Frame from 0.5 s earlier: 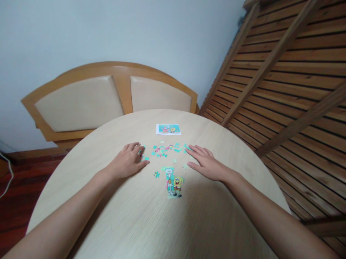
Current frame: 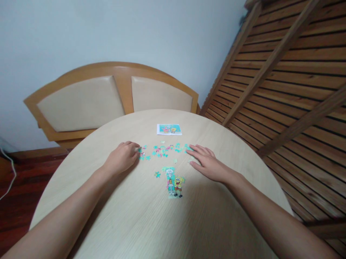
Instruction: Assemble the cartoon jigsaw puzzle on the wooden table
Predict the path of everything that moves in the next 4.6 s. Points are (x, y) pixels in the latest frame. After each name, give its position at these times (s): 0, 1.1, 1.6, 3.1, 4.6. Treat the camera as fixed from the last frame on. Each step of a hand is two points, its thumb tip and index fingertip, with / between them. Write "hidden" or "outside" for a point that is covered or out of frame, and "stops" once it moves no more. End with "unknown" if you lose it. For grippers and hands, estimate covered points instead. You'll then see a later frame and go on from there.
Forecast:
teal jigsaw piece: (158, 174) (158, 174) (158, 174) (158, 177) (162, 181)
left hand: (139, 152)/(140, 149) (143, 154)/(143, 154) (144, 154)/(145, 154) (156, 177)/(158, 179) (161, 181)/(161, 185)
right hand: (190, 163)/(186, 152) (193, 160)/(187, 152) (193, 160)/(187, 152) (192, 161)/(187, 153) (203, 155)/(205, 159)

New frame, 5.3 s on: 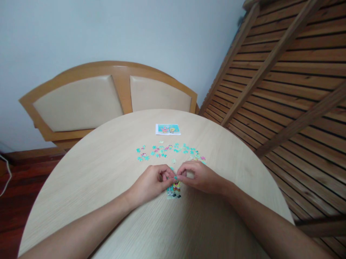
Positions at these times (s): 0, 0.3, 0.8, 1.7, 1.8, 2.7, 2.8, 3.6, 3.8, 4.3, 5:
teal jigsaw piece: (176, 178) (182, 175) (184, 177) (184, 180) (184, 180) (181, 184) (182, 184) (184, 190) (183, 188) (185, 187) (186, 187)
left hand: (177, 180)/(175, 181) (174, 189)/(179, 184) (174, 197)/(181, 189) (175, 198)/(180, 186) (174, 197)/(181, 186) (175, 198)/(180, 185) (175, 197)/(181, 185) (174, 197)/(180, 185) (175, 198)/(180, 186) (175, 196)/(180, 186) (148, 154)/(148, 155)
right hand: (176, 178)/(177, 179) (183, 173)/(184, 176) (188, 177)/(185, 176) (189, 182)/(184, 179) (190, 182)/(184, 178) (186, 185)/(181, 181) (187, 186)/(182, 181) (187, 194)/(185, 187) (187, 192)/(184, 188) (189, 189)/(186, 185) (190, 167)/(190, 169)

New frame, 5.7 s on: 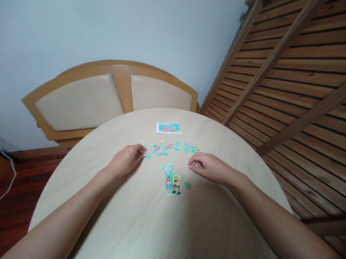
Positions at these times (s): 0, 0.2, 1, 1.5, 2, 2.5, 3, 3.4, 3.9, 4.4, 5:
pink and white jigsaw piece: (144, 153) (144, 153) (159, 176) (159, 176) (158, 176) (158, 176) (158, 176) hidden hidden hidden hidden
teal jigsaw piece with dark marking: (198, 151) (198, 151) (198, 151) (198, 151) (198, 151) (198, 151) (197, 151) (193, 155) (190, 160) (188, 168) (187, 179)
left hand: (144, 154)/(145, 153) (145, 153)/(146, 154) (160, 176)/(156, 180) (160, 173)/(156, 176) (158, 163)/(161, 157) (153, 156)/(152, 156) (161, 163)/(164, 157) (174, 192)/(183, 182) (173, 193)/(181, 186) stops
right hand: (191, 166)/(190, 168) (190, 166)/(190, 168) (198, 156)/(197, 154) (201, 154)/(198, 153) (202, 152)/(198, 151) (205, 152)/(204, 153) (196, 151)/(196, 150) (192, 156)/(190, 156) (191, 164)/(184, 155) (184, 174)/(175, 163) (190, 187)/(183, 174)

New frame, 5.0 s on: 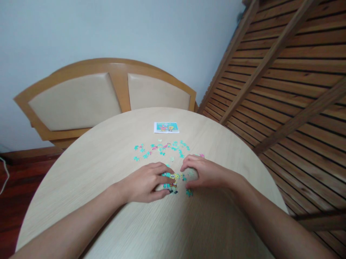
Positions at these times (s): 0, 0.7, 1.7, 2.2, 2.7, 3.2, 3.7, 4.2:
teal jigsaw piece: (189, 193) (189, 193) (189, 193) (189, 193) (189, 191) (187, 185) (185, 179) (184, 180)
teal jigsaw piece with dark marking: (184, 178) (184, 181) (178, 183) stops
left hand: (169, 193)/(178, 186) (169, 193)/(178, 187) (168, 193)/(177, 187) (168, 193)/(177, 187) (173, 200)/(179, 186) stops
right hand: (187, 187)/(181, 173) (185, 189)/(182, 179) (177, 193)/(178, 183) (182, 190)/(184, 185) (191, 200)/(188, 190) (191, 191)/(188, 182) (187, 184)/(186, 177) (188, 184)/(185, 178)

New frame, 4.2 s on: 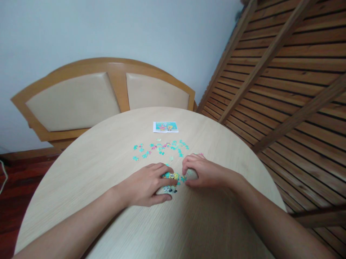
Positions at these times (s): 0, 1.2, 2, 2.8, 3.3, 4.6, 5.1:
teal jigsaw piece with dark marking: (178, 183) (178, 183) (178, 183) (180, 184) (183, 182) (184, 183) (185, 181)
left hand: (172, 200)/(179, 185) (173, 200)/(180, 185) (172, 197)/(179, 184) (169, 191)/(177, 182) (170, 190)/(176, 180) (159, 179)/(168, 173) (154, 179)/(160, 172)
right hand: (188, 183)/(184, 177) (183, 183)/(182, 184) (198, 160)/(196, 160) (194, 161)/(196, 159) (195, 162)/(196, 160) (195, 161)/(198, 158) (197, 165)/(198, 163)

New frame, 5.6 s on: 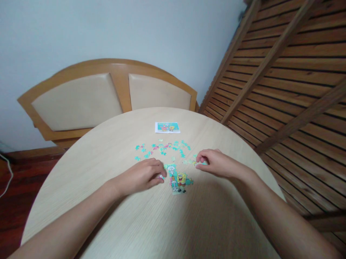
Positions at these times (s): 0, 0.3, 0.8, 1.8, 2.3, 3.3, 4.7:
pink and white jigsaw piece: (161, 176) (164, 178) (164, 179) (166, 178) stops
right hand: (196, 166)/(198, 164) (200, 168)/(201, 162) (197, 164)/(195, 162) (197, 167)/(196, 164) (195, 165)/(195, 165) (181, 183)/(178, 188) (172, 184)/(167, 182)

